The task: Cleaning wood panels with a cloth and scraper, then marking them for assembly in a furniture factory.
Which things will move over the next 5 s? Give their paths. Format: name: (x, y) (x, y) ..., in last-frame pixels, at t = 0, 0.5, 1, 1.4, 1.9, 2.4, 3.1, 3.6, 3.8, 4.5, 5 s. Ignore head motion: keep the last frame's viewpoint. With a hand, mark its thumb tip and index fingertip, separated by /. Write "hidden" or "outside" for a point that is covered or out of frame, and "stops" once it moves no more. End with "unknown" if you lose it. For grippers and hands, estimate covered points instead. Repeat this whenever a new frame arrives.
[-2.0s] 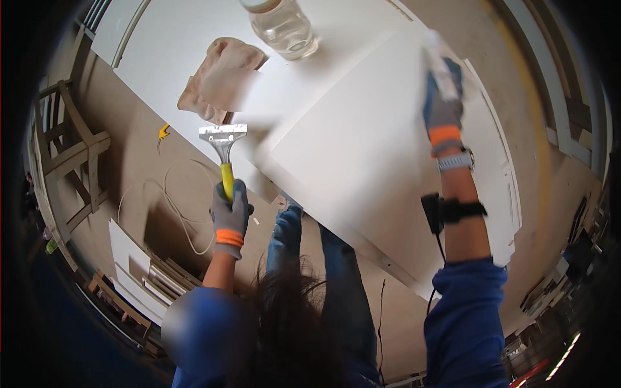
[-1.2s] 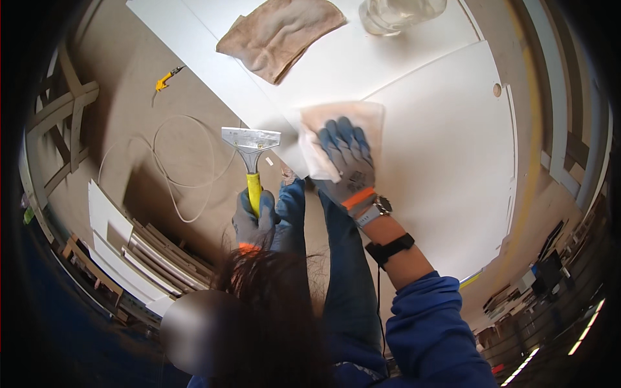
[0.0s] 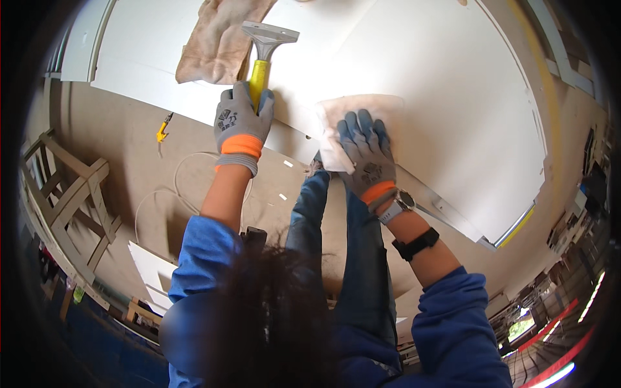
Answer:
pale pink wiping cloth: (359, 128) (386, 155) (410, 172) (471, 226) (479, 233) (494, 229) (511, 207) (520, 166) (505, 175) (449, 136) (449, 101)
left hand: (267, 94)/(246, 90) (311, 134)/(303, 117) (364, 129)/(359, 121) (452, 174)/(452, 164) (460, 174)/(459, 165) (456, 175)/(455, 161) (449, 173)/(442, 165) (440, 186)/(439, 171) (447, 190)/(448, 172) (402, 216)/(390, 218) (358, 141)/(340, 136)
right hand: (334, 153)/(334, 119) (375, 186)/(374, 156) (397, 197)/(401, 176) (455, 230)/(470, 217) (467, 231)/(483, 226) (487, 218)/(499, 219) (506, 199)/(517, 200) (510, 167)/(521, 157) (492, 186)/(511, 170) (441, 159)/(444, 133) (426, 118)/(446, 97)

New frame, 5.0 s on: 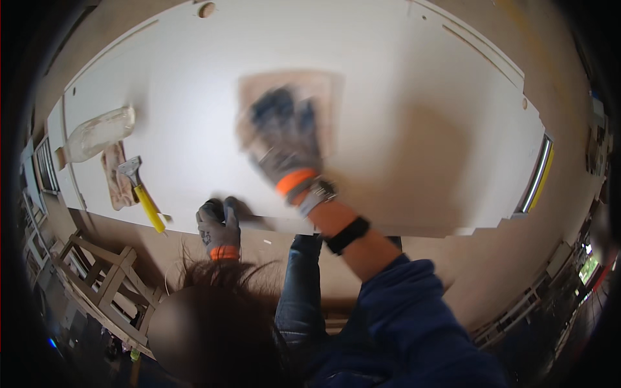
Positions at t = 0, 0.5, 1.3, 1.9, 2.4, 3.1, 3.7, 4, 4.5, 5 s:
pale pink wiping cloth: (288, 112) (451, 109) (395, 29) (210, 129) (426, 161) (445, 196) (470, 196) (449, 167) (517, 133) (456, 85)
left hand: (230, 202)/(216, 204) (231, 197)/(215, 193) (210, 189)/(223, 201) (219, 195)/(221, 200) (221, 191)/(213, 187) (248, 199)/(245, 203) (387, 161)/(373, 125) (382, 157)/(373, 113) (374, 164)/(363, 118) (383, 169)/(371, 125)
right hand: (268, 149)/(276, 112) (424, 96)/(451, 92) (370, 48)/(390, 17) (200, 157)/(189, 129) (388, 157)/(415, 141) (416, 190)/(445, 183) (453, 198)/(478, 186) (440, 166)/(458, 154) (511, 131)/(529, 132) (453, 102)/(475, 78)

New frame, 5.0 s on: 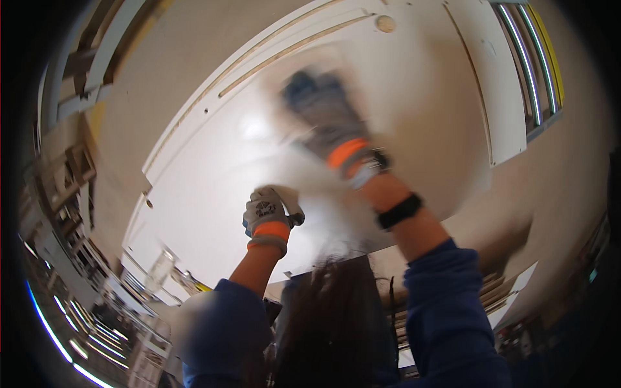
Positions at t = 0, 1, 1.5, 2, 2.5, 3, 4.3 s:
pale pink wiping cloth: (312, 89) (209, 149) (187, 190) (183, 240) stops
left hand: (295, 222)/(266, 198) (232, 267)/(227, 267) (227, 263)/(218, 259) (233, 264)/(234, 260) (295, 337)/(300, 331) (326, 333)/(327, 330) outside
right hand: (296, 132)/(290, 89) (203, 188)/(186, 163) (186, 226)/(170, 207) (206, 280)/(190, 258) (321, 238)/(331, 231) (243, 297)/(241, 294) outside

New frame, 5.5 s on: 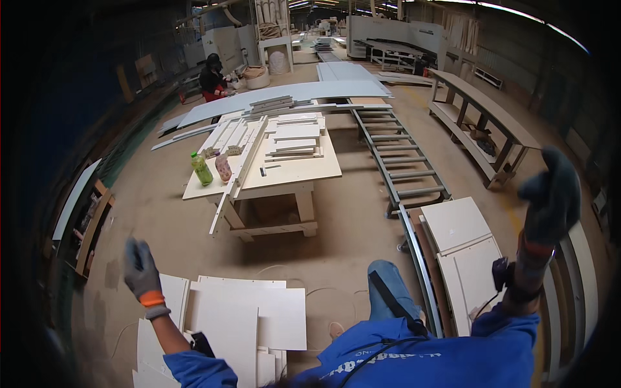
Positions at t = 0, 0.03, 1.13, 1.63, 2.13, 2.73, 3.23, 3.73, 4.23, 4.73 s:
grey work glove with orange cuff: hidden hidden hidden hidden hidden hidden hidden (284, 139) (329, 132) (323, 149)
left hand: (135, 273)/(138, 271) (151, 283)/(153, 286) outside outside (313, 299)/(313, 309) (278, 229)/(275, 241) (265, 177)/(258, 184) (290, 126)/(298, 129) (241, 98)/(252, 92) (218, 86)/(220, 81)
right hand: (562, 188)/(555, 152) (554, 155)/(544, 129) outside (433, 353)/(429, 357) (421, 280)/(420, 285) (372, 205)/(372, 210) (370, 214)/(373, 214) (295, 139)/(294, 137) (337, 128)/(341, 130) (339, 137)/(337, 141)

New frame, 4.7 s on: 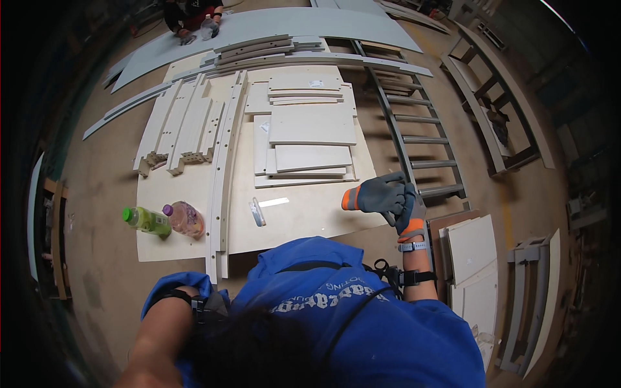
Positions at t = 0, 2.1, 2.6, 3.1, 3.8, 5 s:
grey work glove with orange cuff: (376, 196) (338, 216) (338, 220) stops
right hand: (411, 186)/(402, 186) (355, 196)/(353, 195) (354, 200)/(352, 199) (356, 203)/(352, 204) (358, 208)/(356, 204) (355, 209)/(352, 204)

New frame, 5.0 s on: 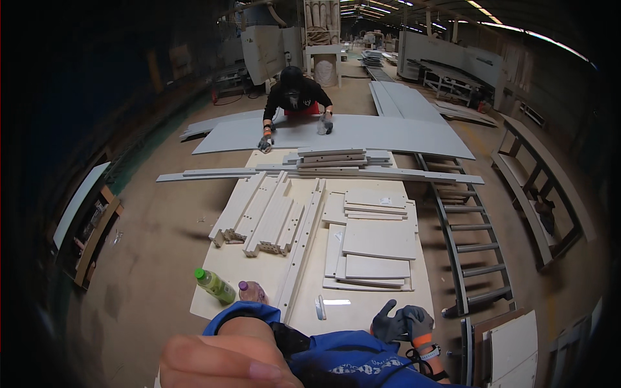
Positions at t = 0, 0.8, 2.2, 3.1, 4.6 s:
grey work glove with orange cuff: (390, 325) (387, 325) (398, 312) (375, 294) (412, 304)
left hand: outside outside (361, 292)/(362, 279) (348, 297)/(360, 298) (404, 302)/(399, 308)
right hand: (408, 314)/(406, 311) (404, 314)/(401, 309) (417, 301)/(414, 297) (403, 270)/(400, 261) (408, 303)/(409, 307)

